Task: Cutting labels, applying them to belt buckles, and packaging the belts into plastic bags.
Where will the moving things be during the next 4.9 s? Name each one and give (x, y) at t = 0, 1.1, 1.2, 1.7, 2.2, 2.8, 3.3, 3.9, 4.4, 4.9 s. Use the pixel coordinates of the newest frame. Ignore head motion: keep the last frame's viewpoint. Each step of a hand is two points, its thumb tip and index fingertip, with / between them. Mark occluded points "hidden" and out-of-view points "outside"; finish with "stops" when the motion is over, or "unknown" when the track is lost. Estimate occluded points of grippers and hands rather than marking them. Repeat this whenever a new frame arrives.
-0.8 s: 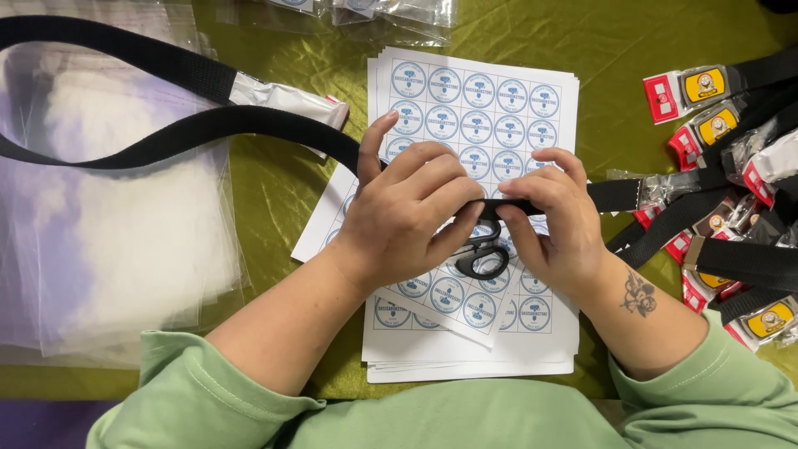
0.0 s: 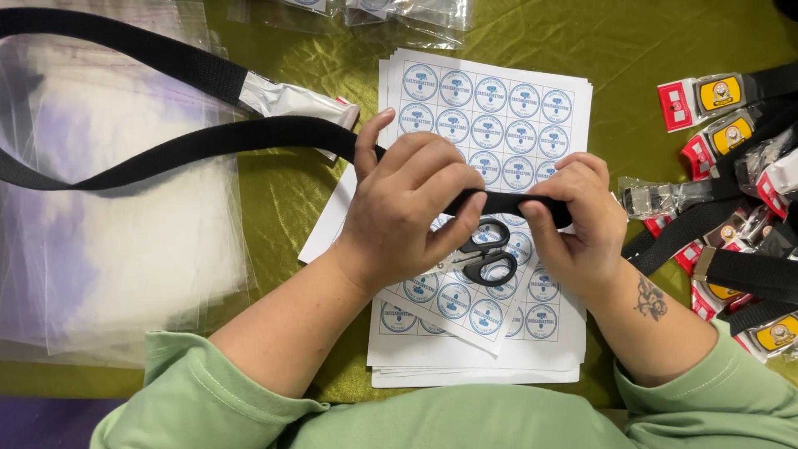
black webbing belt with wrapped buckle: (218, 140) (217, 140) (216, 140) (206, 153) (206, 154) (210, 145) (211, 143) (208, 141) (210, 147) (212, 167)
left hand: (483, 192)/(472, 193) (485, 203)/(476, 209) (484, 201)/(473, 210) (433, 175)/(434, 187) (479, 186)/(466, 193) (498, 207)/(484, 208) (487, 206)/(473, 211) (479, 199)/(469, 205) (489, 193)/(475, 197) (493, 195)/(480, 201)
right hand: (530, 204)/(530, 201) (518, 222)/(516, 215) (522, 219)/(520, 216) (529, 207)/(532, 202) (525, 212)/(528, 209) (508, 219)/(514, 213) (518, 220)/(519, 211) (558, 192)/(555, 181) (594, 175)/(593, 167) (589, 155)/(589, 147)

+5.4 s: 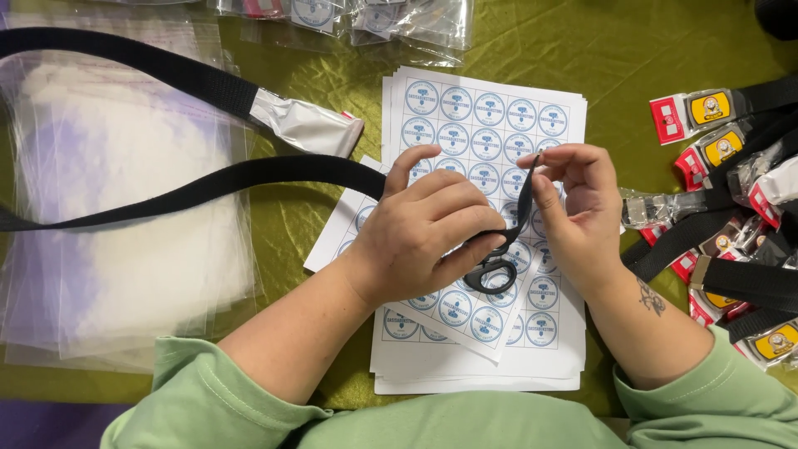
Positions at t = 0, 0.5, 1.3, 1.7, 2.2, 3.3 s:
black webbing belt with wrapped buckle: (227, 180) (226, 182) (227, 185) (237, 191) (241, 204) (242, 200)
left hand: (504, 231)/(495, 228) (501, 232)/(496, 222) (498, 226)/(501, 219) (476, 190)/(485, 171) (482, 196)/(478, 189) (493, 213)/(482, 207)
right hand: (538, 176)/(548, 159) (523, 203)/(505, 183) (499, 236)/(505, 192) (533, 210)/(550, 184) (548, 207)/(558, 182) (543, 185)/(578, 155)

